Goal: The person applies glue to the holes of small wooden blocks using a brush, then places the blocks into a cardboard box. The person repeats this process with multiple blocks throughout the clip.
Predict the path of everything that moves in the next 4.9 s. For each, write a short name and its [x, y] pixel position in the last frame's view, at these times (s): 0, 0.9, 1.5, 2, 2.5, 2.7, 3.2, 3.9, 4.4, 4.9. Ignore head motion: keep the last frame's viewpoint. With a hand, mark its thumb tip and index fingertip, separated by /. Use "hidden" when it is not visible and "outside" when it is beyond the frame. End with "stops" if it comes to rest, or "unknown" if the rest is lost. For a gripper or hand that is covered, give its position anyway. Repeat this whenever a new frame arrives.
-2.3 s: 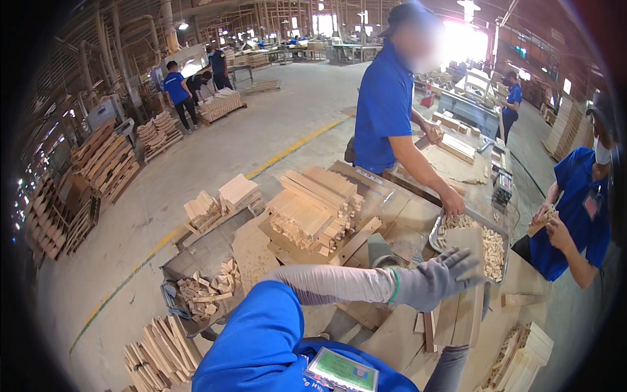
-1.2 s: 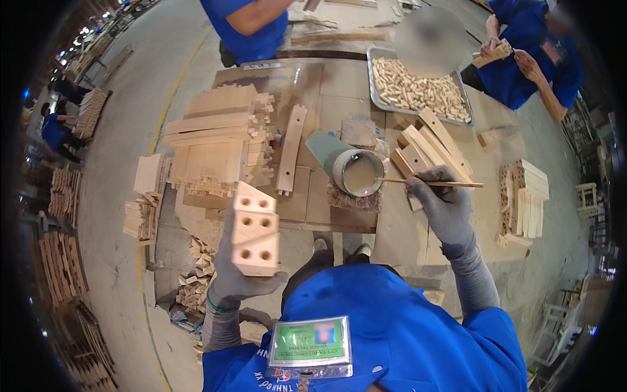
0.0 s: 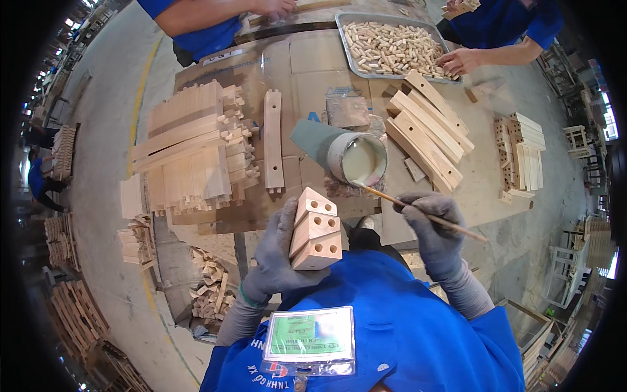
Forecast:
thin wooden glue brush: [421, 213] [443, 168] [428, 159] [427, 175] [411, 204] [432, 170] [436, 170] [424, 172] [421, 161] [418, 206]
bunch of three drilled wooden blocks: [315, 231] [341, 241] [345, 238] [314, 232] [319, 225] [327, 227] [332, 235] [334, 235] [332, 228] [318, 212]
left hand: [323, 271]/[294, 200] [344, 276]/[317, 206] [350, 276]/[323, 204] [325, 268]/[292, 202] [327, 259]/[295, 194] [334, 264]/[303, 194] [339, 269]/[310, 200] [342, 269]/[312, 202] [338, 261]/[308, 195] [328, 244]/[294, 181]
right hand: [408, 214]/[415, 207] [416, 174]/[416, 175] [409, 175]/[407, 163] [410, 179]/[411, 171] [406, 213]/[416, 198] [424, 164]/[425, 166] [406, 188]/[409, 180] [404, 193]/[403, 175] [399, 180]/[402, 167] [396, 207]/[403, 198]

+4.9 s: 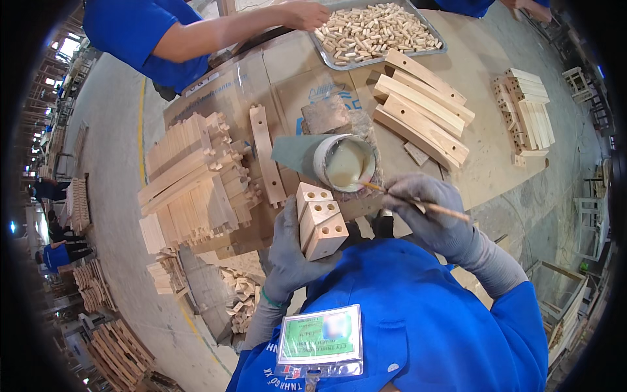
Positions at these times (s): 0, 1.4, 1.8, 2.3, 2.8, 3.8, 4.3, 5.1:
thin wooden glue brush: [415, 201] [414, 172] [397, 177] [403, 178] [462, 170] [571, 181] [568, 183] [564, 203]
bunch of three drilled wooden blocks: [319, 221] [328, 227] [333, 226] [333, 227] [320, 230] [406, 120] [435, 92] [435, 92]
left hand: [336, 251]/[288, 196] [343, 259]/[295, 205] [348, 260]/[302, 203] [348, 260]/[303, 206] [343, 261]/[291, 208] [403, 76]/[404, 83] [510, 101]/[497, 61] [515, 102]/[515, 76]
right hand: [392, 206]/[397, 196] [389, 191]/[396, 184] [382, 189]/[381, 180] [378, 211]/[382, 194] [454, 174]/[454, 163] [576, 188]/[575, 180] [571, 187]/[569, 181] [566, 203]/[564, 199]

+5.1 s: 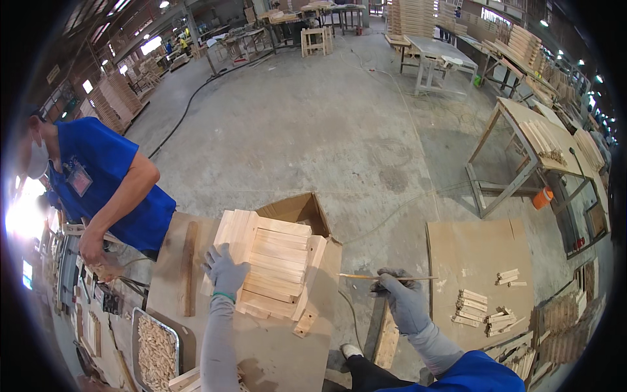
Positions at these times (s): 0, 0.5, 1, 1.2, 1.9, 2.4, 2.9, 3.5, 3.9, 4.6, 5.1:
thin wooden glue brush: [388, 277] [400, 284] [390, 313] [366, 334] outside outside outside hidden hidden hidden outside
pair of drilled wooden blocks: [240, 245] [263, 261] [233, 382] [253, 390] hidden hidden hidden hidden hidden outside outside
left hand: [248, 267]/[222, 244] [273, 282]/[246, 268] [263, 373]/[230, 371] [274, 383]/[243, 381] unknown
right hand: [388, 277]/[383, 272] [398, 284]/[393, 276] [387, 315]/[380, 305] [368, 337]/[360, 327] outside outside outside unknown

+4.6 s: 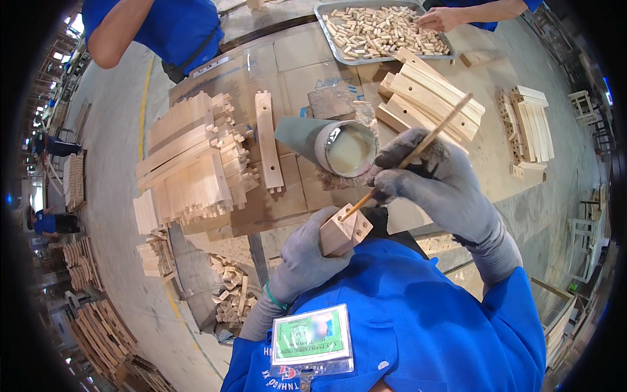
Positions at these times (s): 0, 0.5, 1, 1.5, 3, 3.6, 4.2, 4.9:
thin wooden glue brush: [408, 159] [423, 140] [420, 183] [405, 154] [398, 167] [471, 151] [391, 146] [438, 116]
pair of drilled wooden blocks: [345, 229] [335, 222] [322, 219] [325, 222] [327, 225] [365, 240] [346, 182] [241, 233]
left hand: [352, 253]/[336, 208] [345, 243]/[326, 203] [334, 240]/[311, 201] [335, 242]/[316, 200] [341, 242]/[315, 203] [375, 252]/[350, 220] [311, 226]/[262, 187] [277, 234]/[231, 217]
right hand: [385, 175]/[382, 161] [407, 146]/[404, 140] [407, 183]/[410, 174] [380, 170]/[385, 167] [373, 190]/[375, 179] [463, 160]/[442, 143] [353, 212]/[296, 135] [422, 123]/[414, 116]

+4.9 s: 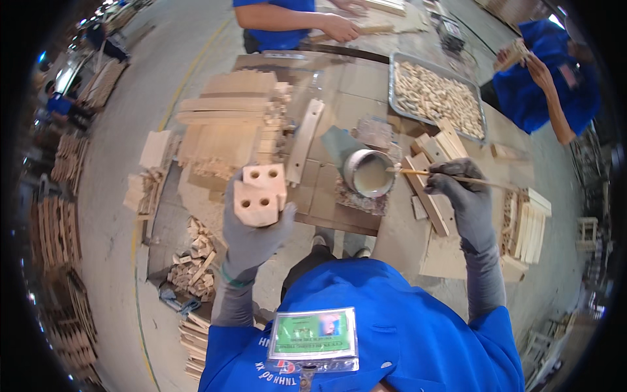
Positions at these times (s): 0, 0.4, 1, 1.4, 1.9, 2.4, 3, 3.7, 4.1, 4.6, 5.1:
thin wooden glue brush: [453, 177] [421, 187] [426, 192] [435, 182] [415, 185] [429, 181] [439, 181] [428, 183] [425, 192] [423, 183] [420, 181]
pair of drilled wooden blocks: [261, 194] [303, 215] [326, 224] [328, 229] [339, 228] [349, 236] [345, 234] [342, 234] [322, 228] [334, 223] [347, 227]
left hand: [289, 210]/[259, 178] [315, 233]/[298, 190] [332, 243]/[321, 200] [335, 249]/[322, 204] [345, 245]/[336, 204] [353, 255]/[346, 211] [350, 252]/[342, 211] [345, 250]/[338, 209] [333, 247]/[320, 206] [341, 242]/[329, 200] [353, 245]/[345, 203]
right hand: [439, 177]/[435, 171] [404, 190]/[405, 186] [420, 190]/[421, 186] [420, 182]/[420, 177] [428, 176]/[418, 179] [407, 191]/[401, 186] [427, 179]/[421, 181] [413, 187]/[410, 180] [406, 198]/[404, 191] [425, 181]/[422, 178] [394, 191]/[391, 190]

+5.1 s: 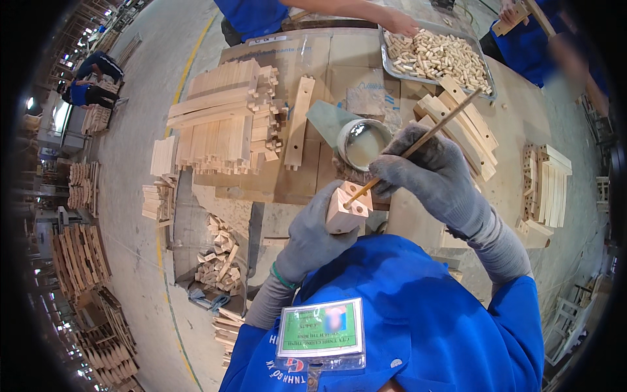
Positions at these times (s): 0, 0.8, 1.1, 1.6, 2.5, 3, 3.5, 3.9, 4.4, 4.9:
thin wooden glue brush: [412, 148] [414, 151] [421, 149] [444, 150] [466, 199] [464, 238] [435, 216] [464, 168] [431, 166] [478, 221]
pair of drilled wooden blocks: [348, 208] [348, 208] [348, 209] [341, 205] [333, 228] [376, 233] [359, 232] [344, 232] [331, 241] [348, 234]
left hand: [357, 226]/[341, 183] [358, 223]/[341, 184] [357, 224]/[341, 186] [351, 219]/[333, 183] [350, 236]/[322, 199] [375, 246]/[370, 202] [367, 238]/[341, 212] [356, 238]/[321, 210] [348, 245]/[319, 216] [359, 243]/[335, 211]
right hand: [382, 164]/[381, 162] [392, 162]/[390, 160] [396, 162]/[389, 158] [409, 148]/[418, 149] [446, 211]/[449, 197] [416, 264]/[420, 246] [431, 213]/[429, 213] [449, 170]/[446, 165] [412, 162]/[412, 157] [444, 232]/[448, 211]

